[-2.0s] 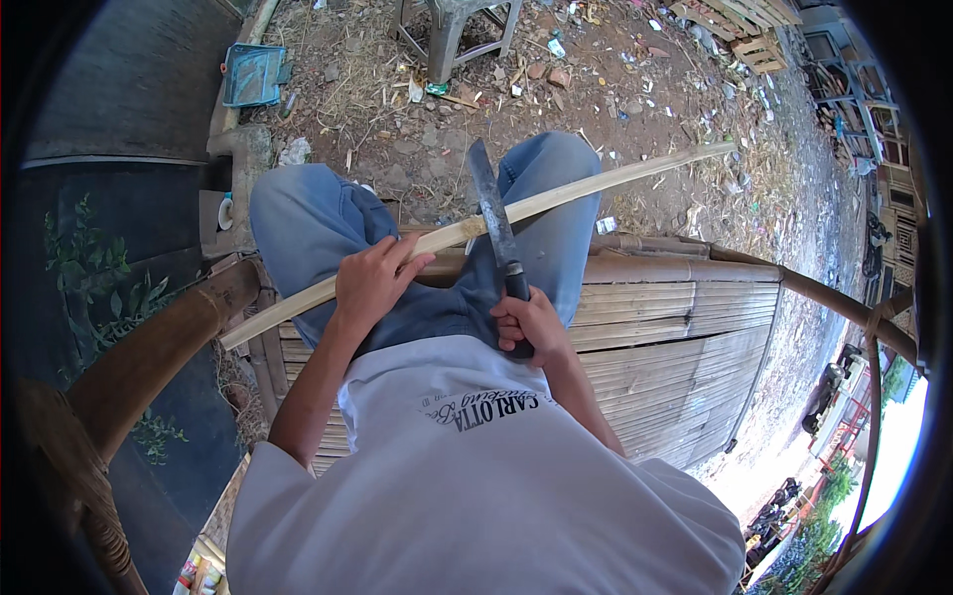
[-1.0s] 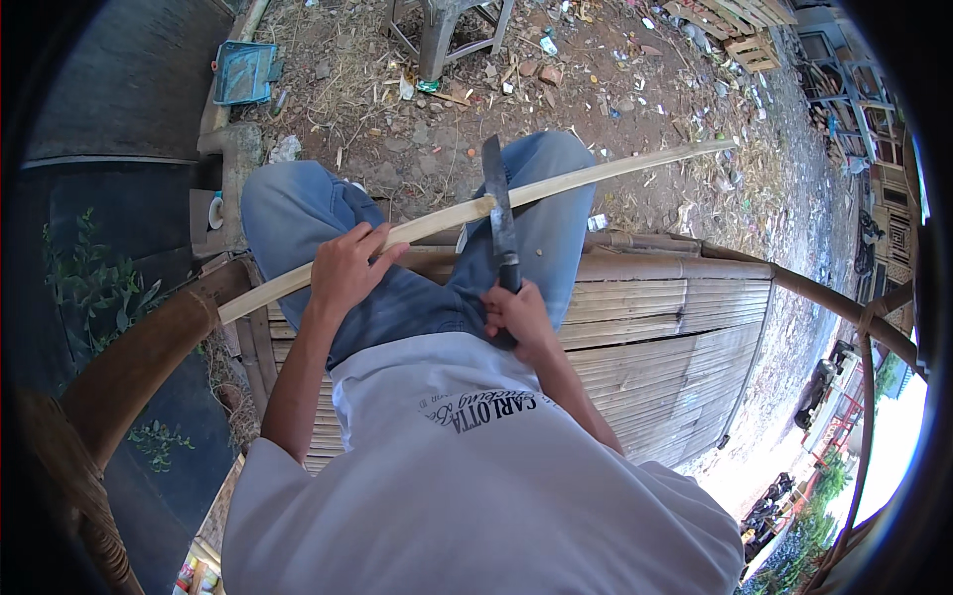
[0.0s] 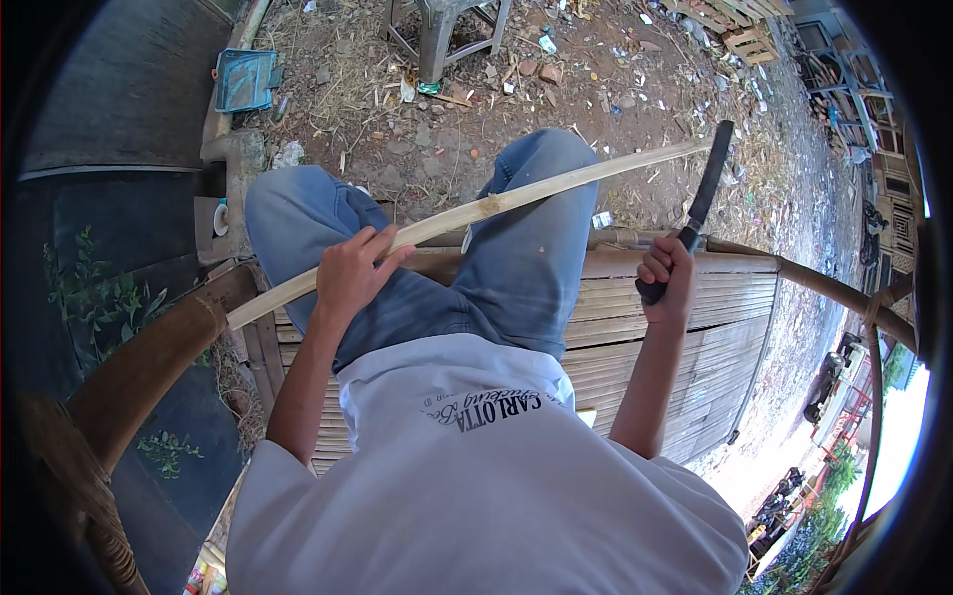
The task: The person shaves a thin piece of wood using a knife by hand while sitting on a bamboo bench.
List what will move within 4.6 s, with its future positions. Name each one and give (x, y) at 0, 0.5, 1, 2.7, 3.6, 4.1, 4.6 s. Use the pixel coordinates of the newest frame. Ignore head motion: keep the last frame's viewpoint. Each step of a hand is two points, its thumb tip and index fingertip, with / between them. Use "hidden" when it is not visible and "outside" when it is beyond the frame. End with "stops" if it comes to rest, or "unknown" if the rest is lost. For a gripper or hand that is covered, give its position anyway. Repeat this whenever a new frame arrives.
long pale bamboo strip: (491, 205) (490, 212) (488, 222) (475, 222) (478, 225) (474, 227) (469, 222)
large black-handled knife: (697, 216) (559, 226) (600, 227) (637, 215) (551, 231) (634, 213) (648, 196)
left hand: (409, 251)/(393, 228) (411, 255)/(396, 233) (416, 276)/(400, 252) (415, 267)/(398, 245) (419, 269)/(402, 247) (421, 267)/(404, 245) (388, 277)/(372, 251)
right hand: (659, 237)/(671, 247) (543, 287)/(563, 282) (552, 274)/(568, 281) (603, 257)/(620, 261) (537, 298)/(554, 297) (590, 261)/(608, 265) (613, 244)/(627, 243)

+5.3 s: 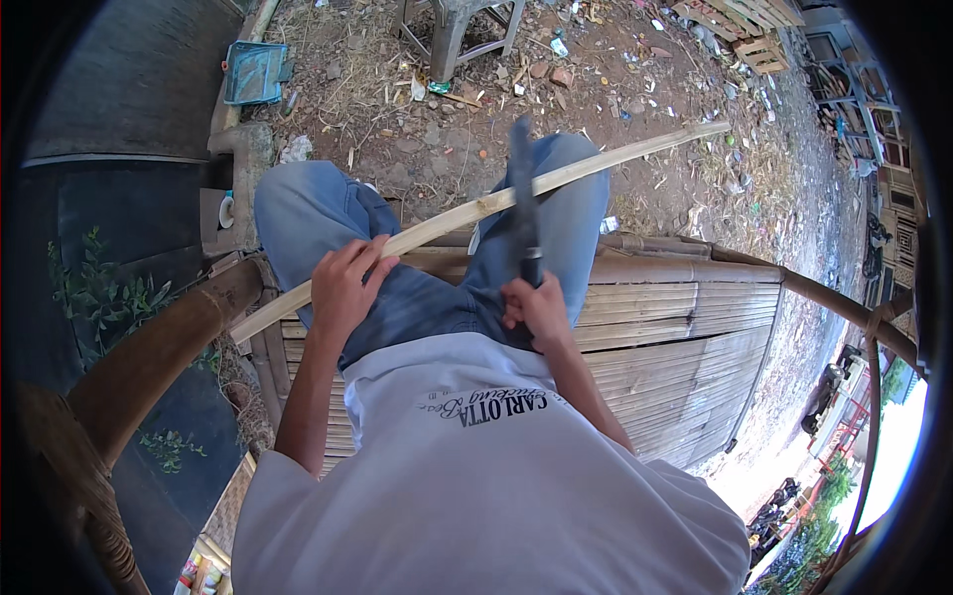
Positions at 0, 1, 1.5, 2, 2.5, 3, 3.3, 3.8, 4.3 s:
long pale bamboo strip: (485, 205) (478, 204) (477, 204) (476, 207) (474, 208) (466, 212) (464, 216) (459, 214) (455, 216)
large black-handled knife: (527, 231) (675, 195) (647, 196) (595, 198) (727, 195) (703, 193) (568, 201) (605, 190) (651, 190)
right hand: (507, 286)/(519, 287) (615, 226)/(631, 235) (588, 242)/(602, 251) (553, 247)/(568, 252) (661, 219)/(673, 233) (645, 221)/(659, 236) (544, 271)/(562, 269) (574, 255)/(593, 254) (604, 236)/(621, 244)

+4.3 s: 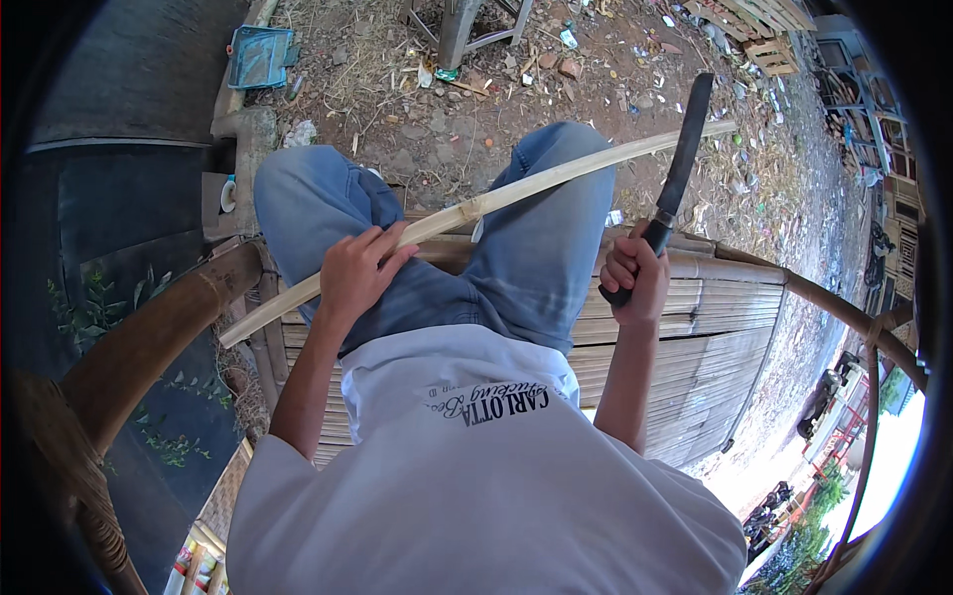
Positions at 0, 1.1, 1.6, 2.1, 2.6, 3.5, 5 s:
long pale bamboo strip: (469, 210) (472, 220) (474, 215) (495, 199) (490, 203) (483, 209) (479, 210)
large black-handled knife: (672, 195) (573, 210) (638, 193) (742, 190) (682, 190) (644, 192) (616, 199)
left hand: (414, 253)/(402, 229) (420, 263)/(404, 239) (397, 265)/(382, 244) (402, 253)/(388, 232) (409, 254)/(393, 235) (411, 254)/(397, 232) (419, 255)/(406, 231)
right hand: (622, 238)/(638, 247) (546, 279)/(567, 280) (600, 248)/(616, 251) (685, 226)/(700, 239) (637, 235)/(654, 242) (596, 243)/(616, 250) (591, 250)/(599, 257)

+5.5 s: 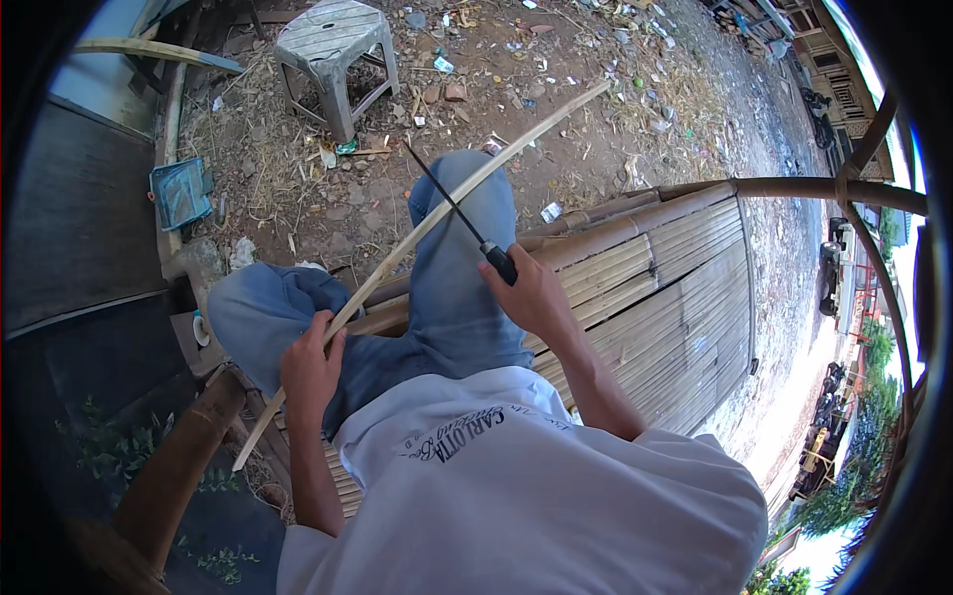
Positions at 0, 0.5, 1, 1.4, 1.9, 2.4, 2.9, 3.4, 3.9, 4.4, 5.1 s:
long pale bamboo strip: (405, 245) (373, 290) (375, 290) (362, 313) (364, 279) (280, 153) (408, 123) (491, 131) (423, 191) (435, 149) (438, 179)
large black-handled knife: (469, 225) (398, 286) (406, 280) (469, 212) (398, 265) (460, 155) (493, 114) (582, 175) (635, 242) (647, 114) (583, 137)
left hand: (343, 329)/(334, 319) (333, 356)/(322, 356) (336, 357)/(326, 357) (329, 372)/(321, 378) (335, 369)/(331, 374) (284, 97)/(298, 97) (410, 108)/(403, 87) (266, 253)/(245, 225) (311, 196)/(301, 142) (384, 202)/(335, 212) (524, 125)/(492, 130)
right hand: (488, 265)/(514, 274) (438, 329)/(463, 316) (452, 319)/(476, 311) (488, 259)/(510, 260) (452, 316)/(472, 307) (431, 197)/(439, 206) (446, 179)/(468, 182) (568, 231)/(575, 228) (590, 288)/(612, 293) (657, 163)/(673, 157) (566, 169)/(557, 182)

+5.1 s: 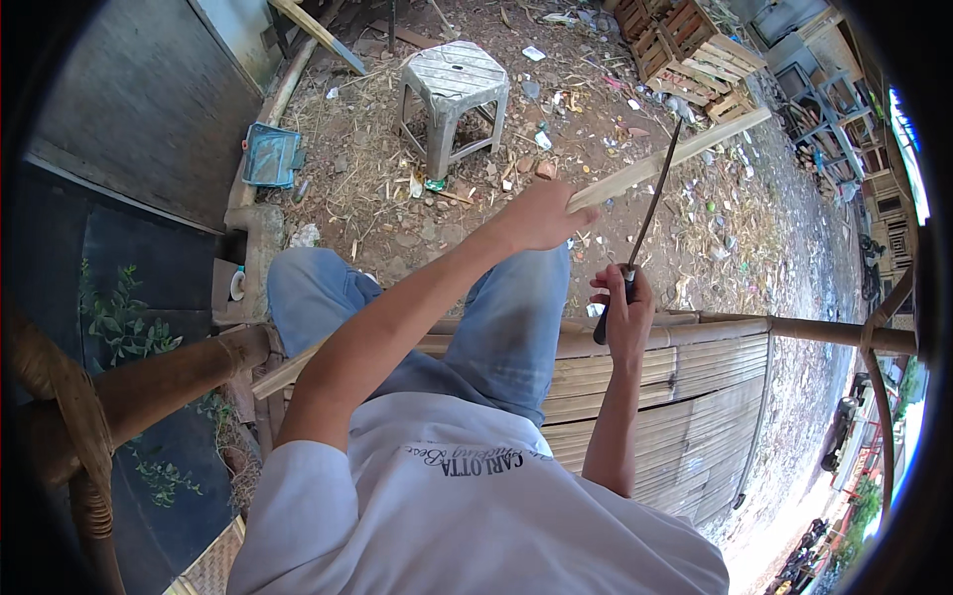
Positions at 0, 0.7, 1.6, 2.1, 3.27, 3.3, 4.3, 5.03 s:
long pale bamboo strip: (514, 238) (417, 231) (402, 259) (392, 252) (373, 265) (377, 267) stops
large black-handled knife: (640, 238) (406, 300) (393, 283) (406, 276) (359, 359) (367, 341) (393, 291) (393, 291)
left hand: (596, 215)/(569, 212) (375, 336)/(361, 354) (365, 359)/(360, 368) (354, 356)/(354, 366) (344, 375)/(346, 382) (342, 374)/(344, 383) (345, 363)/(346, 379) (343, 375)/(339, 390)
right hand: (619, 261)/(609, 270) (473, 299)/(487, 293) (444, 312)/(456, 305) (450, 308)/(462, 303) (442, 320)/(449, 312) (440, 322)/(446, 314) (437, 326)/(444, 319) (431, 333)/(440, 322)

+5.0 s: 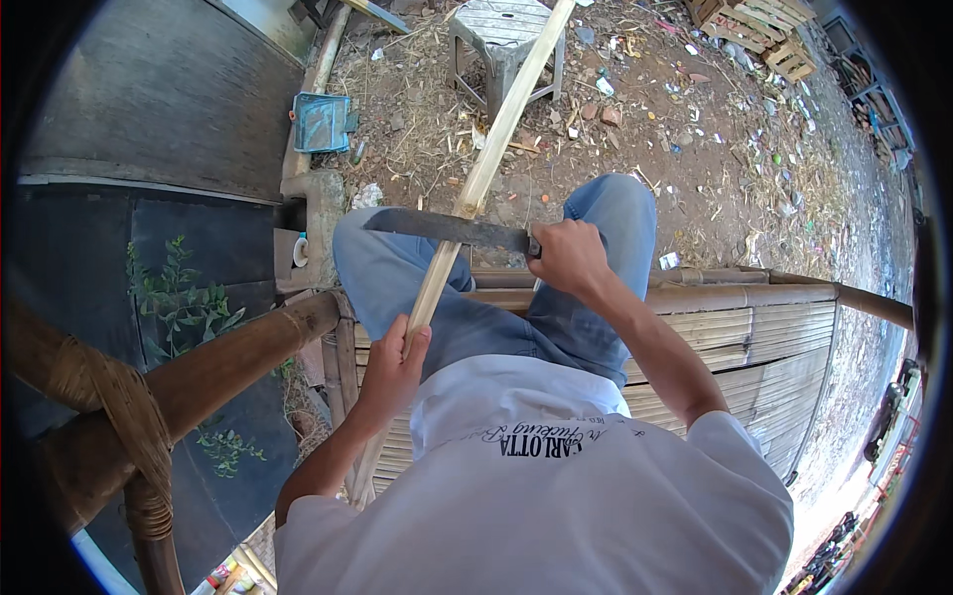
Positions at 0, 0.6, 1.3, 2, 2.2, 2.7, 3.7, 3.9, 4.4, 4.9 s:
long pale bamboo strip: (468, 205) (483, 225) (472, 231) (464, 225) (444, 236) (474, 245) (464, 244) (467, 234) (463, 240) (460, 225)
large black-handled knife: (476, 234) (494, 202) (492, 212) (494, 212) (605, 164) (457, 260) (475, 225) (485, 208) (480, 210) (505, 210)
left hand: (425, 323)/(420, 341) (428, 333)/(417, 339) (413, 340)/(405, 340) (411, 329)/(413, 325) (399, 326)/(404, 331) (415, 342)/(411, 356) (406, 348)/(406, 351) (404, 346)/(405, 349) (398, 351)/(399, 356) (392, 345)/(397, 353)
right hand: (519, 277)/(527, 266) (529, 241)/(537, 236) (540, 253)/(550, 250) (526, 269)/(542, 266) (600, 220)/(614, 223) (513, 298)/(522, 288) (528, 269)/(539, 260) (531, 247)/(544, 243) (532, 249)/(544, 240) (520, 246)/(533, 237)

